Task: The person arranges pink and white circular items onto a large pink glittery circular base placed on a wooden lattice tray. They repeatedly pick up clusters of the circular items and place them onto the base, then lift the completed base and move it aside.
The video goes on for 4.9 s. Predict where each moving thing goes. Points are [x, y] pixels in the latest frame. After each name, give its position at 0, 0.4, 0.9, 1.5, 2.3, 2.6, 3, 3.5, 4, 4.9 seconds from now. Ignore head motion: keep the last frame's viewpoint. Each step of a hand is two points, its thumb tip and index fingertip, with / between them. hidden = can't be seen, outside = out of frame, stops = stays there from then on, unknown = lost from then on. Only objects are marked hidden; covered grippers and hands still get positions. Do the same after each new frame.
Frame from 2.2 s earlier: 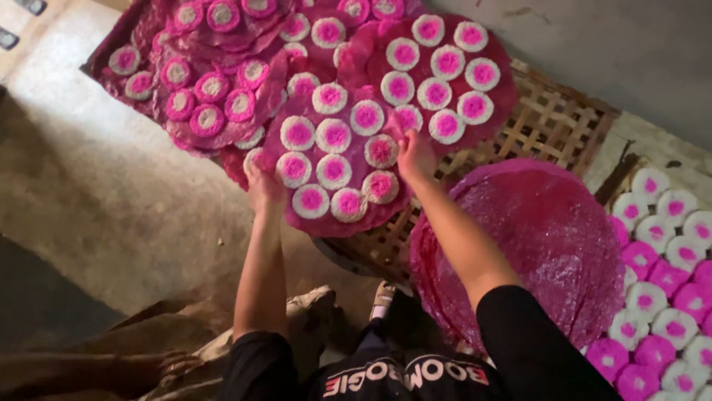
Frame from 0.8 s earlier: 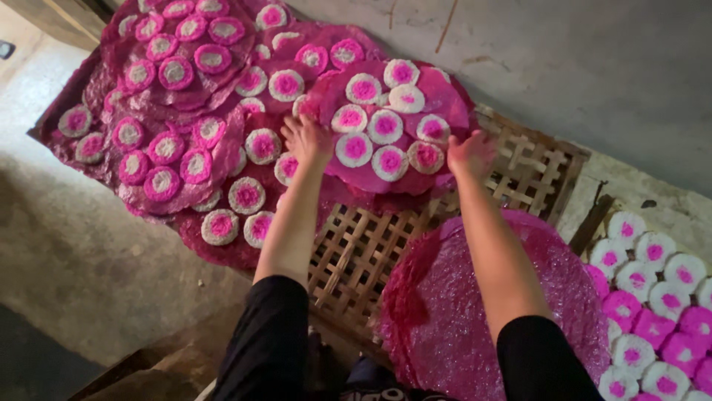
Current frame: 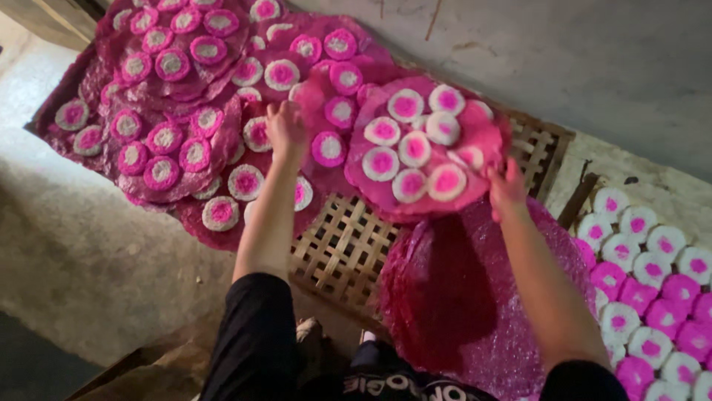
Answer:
light pink round plastic sheet: [425, 147] [427, 160] [419, 163] [416, 159] [635, 324] outside outside [675, 395] stops
white cracker with pink center: [443, 128] [450, 148] [448, 156] [460, 162] outside outside outside outside outside outside
white cracker with pink center: hidden hidden hidden hidden hidden hidden outside [696, 337] [696, 337] outside
white cracker with pink center: hidden hidden [458, 174] [457, 169] outside outside outside outside stops
white cracker with pink center: hidden hidden hidden hidden hidden hidden outside [688, 365] stops
white cracker with pink center: hidden hidden hidden hidden hidden outside [680, 385] [659, 377] [638, 370] [638, 370]
white cracker with pink center: hidden hidden hidden hidden hidden hidden [670, 392] [644, 384] stops
left hand: [298, 116]/[302, 111] [366, 145]/[357, 142] [365, 144]/[366, 133] [374, 141]/[374, 137] [672, 289]/[678, 277] outside outside outside outside outside
right hand: [487, 169]/[495, 161] [486, 188]/[504, 182] [497, 176]/[502, 171] [494, 175]/[498, 172] outside outside outside outside outside outside

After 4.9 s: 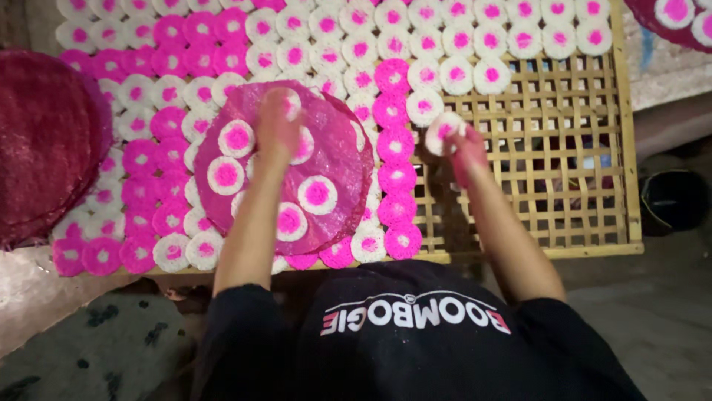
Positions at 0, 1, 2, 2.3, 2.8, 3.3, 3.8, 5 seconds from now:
white cracker with pink center: [445, 133] [378, 141] stops
white cracker with pink center: [286, 106] [424, 142] [423, 160] stops
white cracker with pink center: [298, 145] [298, 145] [390, 187] [420, 202] [425, 194] stops
white cracker with pink center: [317, 195] [317, 195] [317, 195] [303, 193] [344, 204] [422, 233] [421, 231] [433, 219]
white cracker with pink center: [236, 138] [236, 138] [236, 138] [236, 138] [236, 138] [210, 125] [211, 131] [473, 83]
white cracker with pink center: [255, 169] [255, 169] [255, 169] [255, 169] [255, 169] [255, 169] [255, 169] [293, 139]
left hand: [308, 109]/[289, 89] [338, 153]/[330, 133] [378, 212]/[368, 188] [306, 191]/[292, 163] [345, 213]/[338, 205] [221, 135]/[192, 117] [211, 136]/[196, 126] [286, 143]/[277, 133]
right hand: [441, 134]/[443, 121] [421, 153]/[419, 144] [402, 187]/[391, 179] [424, 205]/[423, 190] [404, 210]/[398, 200] [428, 235]/[427, 219] [421, 229]/[432, 205] [479, 84]/[493, 63]

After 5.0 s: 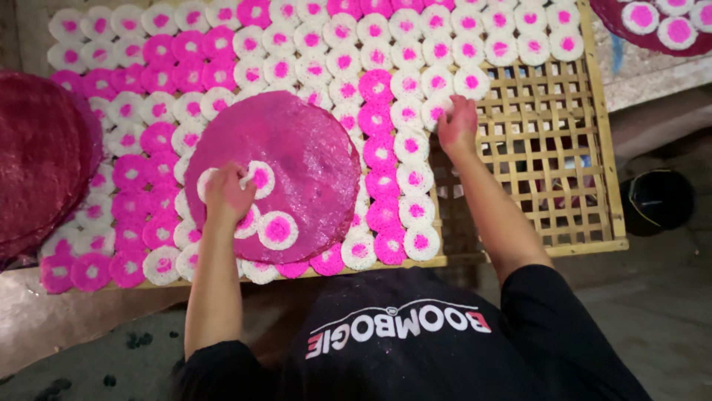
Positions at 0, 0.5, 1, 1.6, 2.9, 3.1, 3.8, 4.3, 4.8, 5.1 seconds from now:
light pink round plastic sheet: [273, 176] [273, 176] [273, 176] [273, 176] [273, 176] [273, 176] [273, 176] [273, 176] [245, 193] [260, 191]
white cracker with pink center: [438, 113] [418, 121] stops
white cracker with pink center: [258, 178] [395, 157] [462, 120] [451, 117] stops
white cracker with pink center: [209, 184] [209, 184] [209, 191] [327, 156] [429, 145] stops
white cracker with pink center: [246, 221] [246, 221] [246, 221] [246, 221] [377, 187] [446, 160] [455, 145] stops
white cracker with pink center: [277, 229] [277, 229] [277, 229] [277, 229] [277, 229] [248, 246] [313, 214] [423, 182] [432, 180] [432, 180]
left hand: [250, 183]/[240, 173] [334, 184]/[321, 170] [215, 198]/[191, 186] [330, 169]/[319, 139] [338, 227]/[322, 199] [262, 244]/[238, 218] [321, 220]/[314, 211] [336, 212]/[311, 178] [337, 213]/[313, 179] [325, 201]/[316, 189]
right hand: [443, 114]/[455, 94] [395, 152]/[397, 143] [459, 121]/[468, 109] [391, 160]/[378, 160] [394, 181]/[389, 175] [449, 157]/[452, 144] [391, 186]/[382, 189] [424, 184]/[430, 166] [447, 170]/[456, 154] [468, 142]/[479, 132]

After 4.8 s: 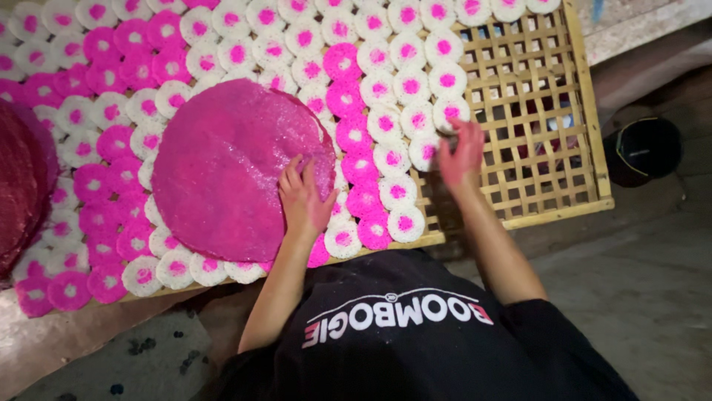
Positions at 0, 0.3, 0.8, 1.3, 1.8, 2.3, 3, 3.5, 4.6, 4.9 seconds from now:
light pink round plastic sheet: [244, 170] [256, 170] [388, 123] outside [291, 73] stops
white cracker with pink center: hidden hidden [375, 87] [375, 87] [277, 119] [338, 145] [380, 210] hidden [384, 218] [384, 218]
white cracker with pink center: hidden hidden hidden [318, 108] [318, 108] [318, 108] [276, 140] [415, 198] [403, 238] [403, 238]
white cracker with pink center: hidden hidden hidden [264, 195] [264, 195] [264, 195] [264, 195] [264, 195] [420, 187] [418, 169]
left hand: [337, 191]/[310, 158] [324, 180]/[314, 168] [423, 149]/[420, 138] [369, 181]/[353, 172] [312, 115]/[288, 98] [352, 172]/[340, 147] [267, 144]/[253, 136] [342, 203]/[339, 180] [263, 168]/[250, 148] [187, 150]/[165, 130]
right hand: [445, 140]/[452, 123] [464, 111]/[474, 99] [437, 111]/[425, 107] outside [433, 49]/[468, 23] [380, 143]/[376, 142] [400, 192]/[409, 183] [421, 205]/[419, 195] [430, 183]/[437, 165] [427, 166]/[436, 148]

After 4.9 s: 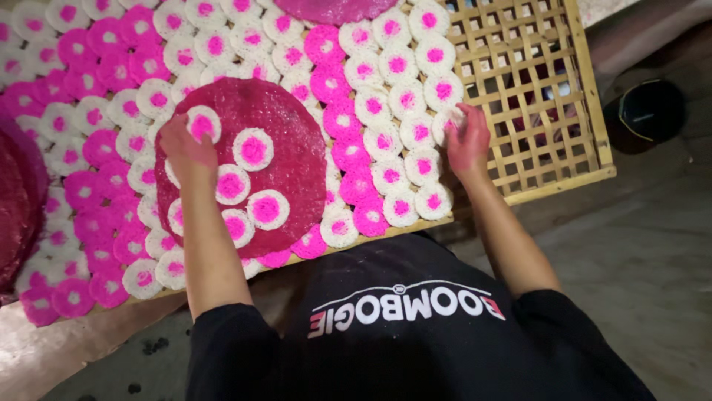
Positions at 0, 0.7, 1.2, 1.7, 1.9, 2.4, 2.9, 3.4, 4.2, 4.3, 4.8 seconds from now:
dark red round plastic sheet: [240, 167] [240, 167] [240, 167] [240, 167] [240, 167] [240, 167] [280, 178] [461, 77] [454, 60] stops
white cracker with pink center: [201, 125] [411, 167] [456, 164] [467, 174] [467, 174] [467, 174] [467, 174] hidden hidden hidden hidden
white cracker with pink center: [253, 148] [253, 148] [256, 150] [428, 192] [462, 199] [489, 191] [513, 184] stops
white cracker with pink center: [267, 209] [267, 209] [267, 209] [267, 209] [267, 209] [267, 209] [313, 215] [501, 115] [535, 17] [538, 0] outside
white cracker with pink center: [229, 184] [229, 184] [229, 184] [229, 184] [229, 184] [229, 184] [273, 199] [466, 104] [462, 90] [461, 86] [472, 70]
white cracker with pink center: [176, 170] [176, 170] [176, 170] [176, 170] [176, 170] [176, 170] [232, 174] [398, 101] [378, 95] stops
white cracker with pink center: [181, 217] [181, 217] [181, 217] [181, 217] [181, 217] [181, 217] [229, 226] [449, 133] hidden hidden hidden
white cracker with pink center: [235, 227] [235, 227] [235, 227] [235, 227] [235, 227] [235, 227] [273, 238] [480, 143] [477, 112] stops
left hand: [204, 130]/[180, 111] [384, 189]/[372, 141] [253, 162]/[238, 149] [394, 214]/[385, 174] [278, 198]/[252, 162] [184, 212]/[161, 198] [207, 211]/[203, 210] [386, 144]/[376, 137] [442, 102]/[427, 91] [442, 97]/[430, 89] [457, 80]/[447, 76]
right hand: [450, 128]/[459, 107] [418, 163]/[417, 150] [455, 165]/[467, 144] [434, 189]/[424, 186] [463, 195]/[460, 183] [427, 177]/[432, 157] [341, 126]/[344, 118] outside [545, 10]/outside outside outside

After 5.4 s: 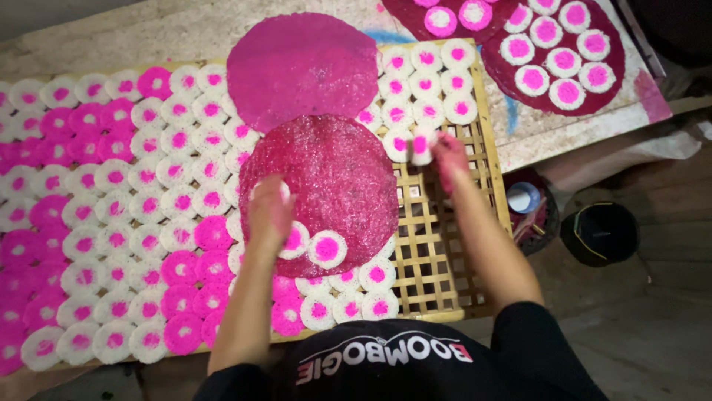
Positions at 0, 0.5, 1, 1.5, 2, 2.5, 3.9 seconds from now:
dark red round plastic sheet: [318, 195] [318, 195] [318, 195] [304, 201] [262, 182] [234, 226] [234, 226]
white cracker with pink center: [270, 194] [262, 198] [420, 148] [443, 131] [403, 186] stops
white cracker with pink center: [291, 239] [291, 239] [291, 239] [291, 239] [241, 259] [187, 322] [371, 208]
white cracker with pink center: [326, 248] [326, 248] [326, 248] [326, 248] [285, 261] [250, 295] [271, 291]
left hand: [292, 199]/[278, 181] [261, 203]/[247, 195] [349, 224]/[341, 201] [254, 229]/[232, 211] [191, 212]/[165, 199] [219, 282]/[200, 266] [270, 289]/[258, 282]
right hand: [430, 144]/[430, 134] [418, 139]/[433, 119] [422, 146]/[426, 141] [446, 135]/[460, 115] [405, 178]/[407, 163] [280, 297]/[275, 290] [377, 169]/[382, 154]

